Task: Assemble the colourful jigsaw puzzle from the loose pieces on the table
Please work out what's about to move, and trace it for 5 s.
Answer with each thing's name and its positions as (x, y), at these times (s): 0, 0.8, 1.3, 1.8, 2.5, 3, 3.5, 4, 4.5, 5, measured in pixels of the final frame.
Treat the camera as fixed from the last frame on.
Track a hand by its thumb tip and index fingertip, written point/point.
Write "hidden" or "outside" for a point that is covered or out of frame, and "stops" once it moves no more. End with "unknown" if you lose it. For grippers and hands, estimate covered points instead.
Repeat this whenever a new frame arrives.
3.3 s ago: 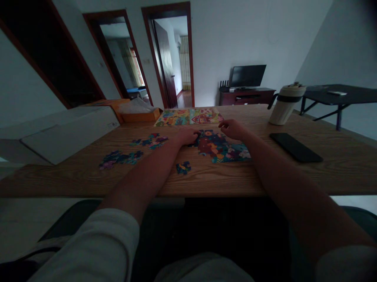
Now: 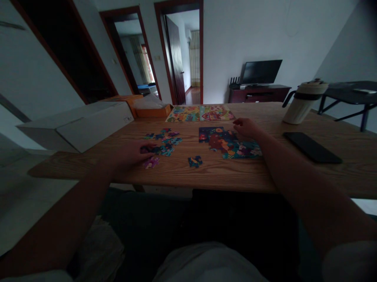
navy edge puzzle piece: (150, 136) (150, 136) (150, 134) (179, 122) (213, 127) (201, 135) (243, 129) (267, 142) (268, 141) (264, 142)
left hand: (153, 154)/(158, 146) (153, 141)/(153, 131) (154, 139)/(153, 130) (180, 125)/(181, 120) (212, 131)/(214, 129) (203, 134)/(204, 132) (224, 135)/(224, 128) (217, 145)/(218, 143) stops
right hand: (235, 127)/(232, 125) (234, 127)/(231, 125) (233, 128)/(230, 126) (233, 128)/(230, 125) (232, 111)/(230, 109) (257, 113)/(254, 115) (239, 138)/(233, 130) (264, 142)/(266, 142) (264, 143)/(269, 144) (267, 143)/(261, 144)

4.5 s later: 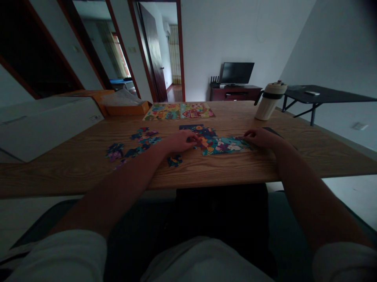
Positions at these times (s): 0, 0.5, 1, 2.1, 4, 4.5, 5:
floral puzzle piece with orange back: (174, 161) (174, 161) (174, 161) (175, 161) (182, 166) (168, 162) (169, 162)
left hand: (197, 144)/(199, 142) (196, 144)/(199, 142) (198, 144)/(200, 142) (173, 167)/(173, 158) (128, 169)/(132, 167) (120, 151)/(119, 145) unknown
right hand: (240, 139)/(244, 140) (242, 139)/(238, 140) (242, 140)/(237, 140) (247, 136)/(245, 135) (182, 192)/(179, 180) (177, 174)/(171, 170) (225, 112)/(223, 114)

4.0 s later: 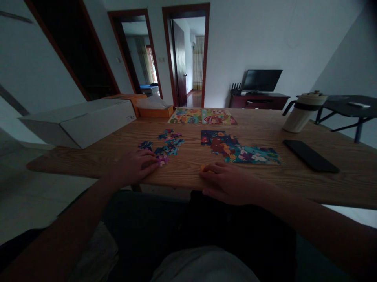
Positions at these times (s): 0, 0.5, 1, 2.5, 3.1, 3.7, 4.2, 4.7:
floral puzzle piece with orange back: (204, 168) (190, 162) stops
dark blue patterned puzzle piece: (163, 136) (163, 136) hidden (204, 131) (205, 132) hidden hidden hidden
left hand: (156, 164)/(158, 163) (148, 147)/(147, 142) unknown
right hand: (204, 192)/(201, 181) (200, 174)/(194, 170) (251, 119)/(248, 121) (228, 129)/(224, 130) (228, 132)/(227, 133) (249, 114)/(245, 113) (253, 125)/(250, 124) (251, 128)/(248, 127)

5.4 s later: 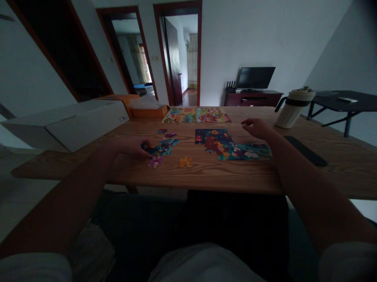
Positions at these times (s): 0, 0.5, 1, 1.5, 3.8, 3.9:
dark teal puzzle piece: (151, 150) (150, 140) (192, 148) (190, 142) (202, 153) (202, 153)
left hand: (151, 157)/(150, 149) (149, 147)/(148, 138) (187, 151)/(188, 141) (189, 146)/(192, 136) (146, 149)/(144, 142) (147, 149)/(146, 142)
right hand: (244, 127)/(241, 126) (243, 127)/(240, 126) (241, 128)/(238, 127) (237, 128)/(234, 127) (210, 145)/(209, 147) (212, 141)/(210, 142)

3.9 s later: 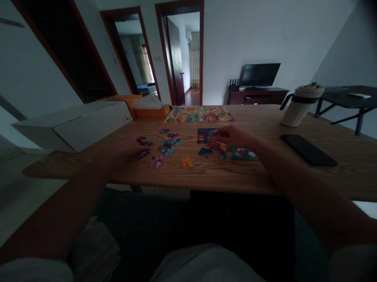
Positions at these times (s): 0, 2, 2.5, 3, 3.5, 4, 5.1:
navy flowered puzzle piece: (147, 143) (227, 122) (231, 119) (231, 120) (230, 121) (230, 122) (224, 126)
left hand: (150, 148)/(149, 141) (162, 142)/(163, 140) (198, 161)/(199, 154) (182, 171)/(187, 170) (150, 159)/(155, 155) (146, 151)/(142, 152) (169, 155)/(173, 148)
right hand: (215, 140)/(213, 141) (228, 123)/(226, 116) (233, 120)/(233, 114) (232, 121)/(232, 116) (232, 122)/(232, 116) (233, 122)/(231, 116) (226, 128)/(223, 122)

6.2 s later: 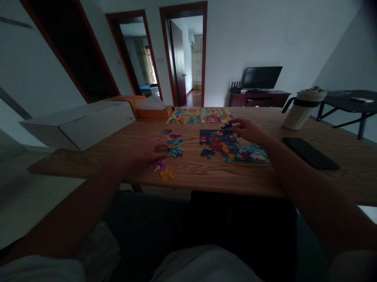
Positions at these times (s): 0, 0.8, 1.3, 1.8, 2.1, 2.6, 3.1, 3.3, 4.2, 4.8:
dark teal puzzle piece: (207, 154) (207, 154) (207, 154) hidden hidden hidden hidden (198, 161) stops
navy flowered puzzle piece: (227, 128) (227, 128) (228, 127) (227, 128) (227, 129) (226, 129) (227, 129) (227, 129) (228, 128) (234, 121)
turquoise patterned puzzle piece: (166, 148) (161, 144) (201, 138) (206, 157) (206, 154) (216, 155) (216, 156) (205, 156) (203, 146) (203, 140)
left hand: (167, 153)/(169, 148) (161, 150)/(163, 140) (197, 145)/(199, 133) (203, 163)/(209, 154) (203, 160)/(208, 148) (216, 162)/(216, 151) (211, 161)/(218, 151) (201, 157)/(209, 154) (205, 152)/(206, 145) (198, 140)/(204, 136)
right hand: (229, 130)/(227, 125) (230, 130)/(227, 125) (231, 128)/(228, 122) (231, 130)/(226, 123) (231, 130)/(226, 124) (230, 131)/(226, 125) (229, 131)/(227, 124) (230, 130)/(227, 124) (231, 129)/(228, 123) (237, 124)/(237, 118)

